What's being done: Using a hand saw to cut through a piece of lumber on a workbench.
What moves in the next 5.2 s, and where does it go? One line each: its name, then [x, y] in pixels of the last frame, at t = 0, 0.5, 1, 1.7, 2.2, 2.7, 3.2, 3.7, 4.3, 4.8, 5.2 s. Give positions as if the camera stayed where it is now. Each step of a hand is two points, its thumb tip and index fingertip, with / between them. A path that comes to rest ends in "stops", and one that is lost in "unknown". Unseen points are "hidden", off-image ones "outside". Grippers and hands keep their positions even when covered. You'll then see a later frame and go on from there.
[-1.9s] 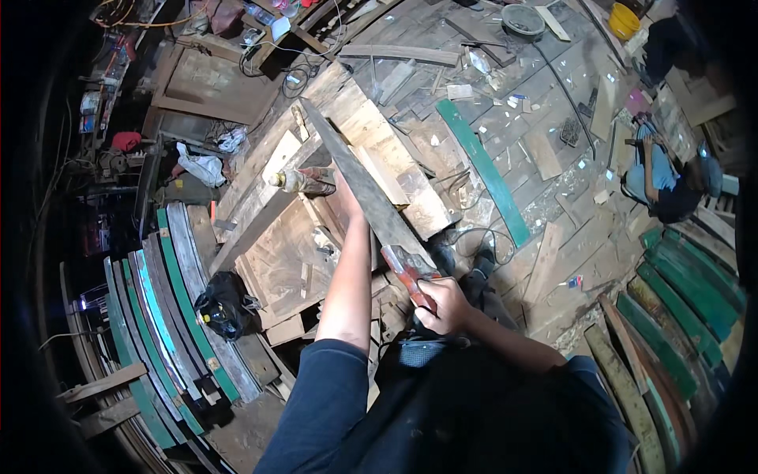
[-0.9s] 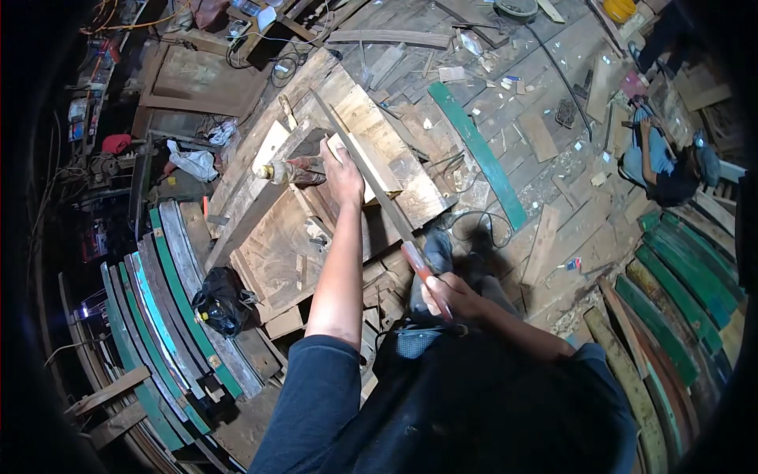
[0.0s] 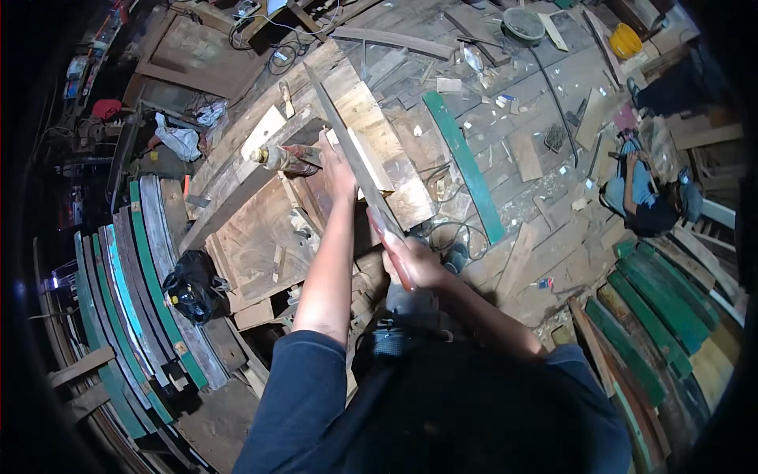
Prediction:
hand saw with red-brown handle: [362, 178] [373, 196] [383, 206] [353, 162] [375, 194] [389, 222] [389, 217] [369, 183] [360, 172] [356, 158] [395, 229]
right hand: [390, 234]/[394, 270] [408, 253]/[409, 283] [430, 279]/[429, 310] [365, 250]/[379, 244] [401, 286]/[410, 288] [425, 324]/[426, 316] [417, 304]/[423, 302] [399, 264]/[404, 260] [384, 255]/[392, 249] [376, 236]/[382, 231] [432, 326]/[435, 323]

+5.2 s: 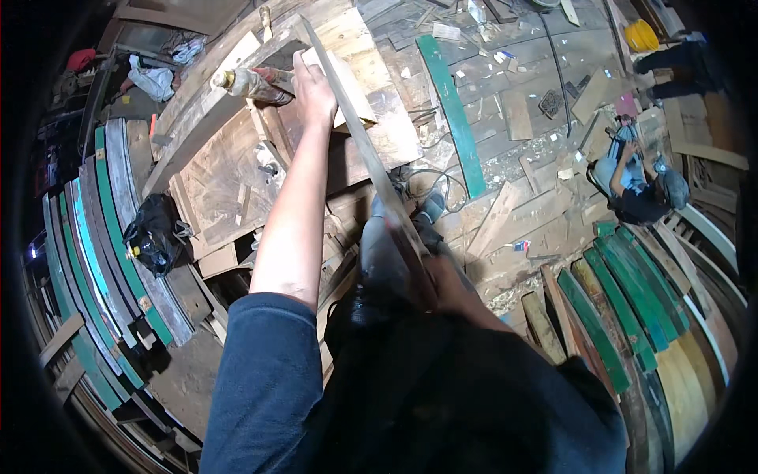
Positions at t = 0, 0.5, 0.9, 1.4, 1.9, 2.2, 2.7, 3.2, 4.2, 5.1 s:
hand saw with red-brown handle: [374, 168] [374, 171] [333, 85] [335, 70] [342, 122] [317, 68] [320, 76] [315, 67] [343, 104] [342, 89]
left hand: [312, 63]/[300, 51] [307, 61]/[295, 50] [312, 62]/[298, 50] [302, 56]/[314, 51] [309, 65]/[296, 52] [311, 58]/[301, 49] outside/[382, 470] outside outside [251, 443]/outside
right hand: [409, 285]/[412, 280] [409, 293]/[413, 285] [349, 180]/[361, 177] [349, 150]/[359, 151] [364, 232]/[370, 217] [334, 158]/[344, 158] [349, 150]/[360, 148] [347, 140]/[365, 141] [342, 145]/[357, 140] [350, 140]/[360, 130]

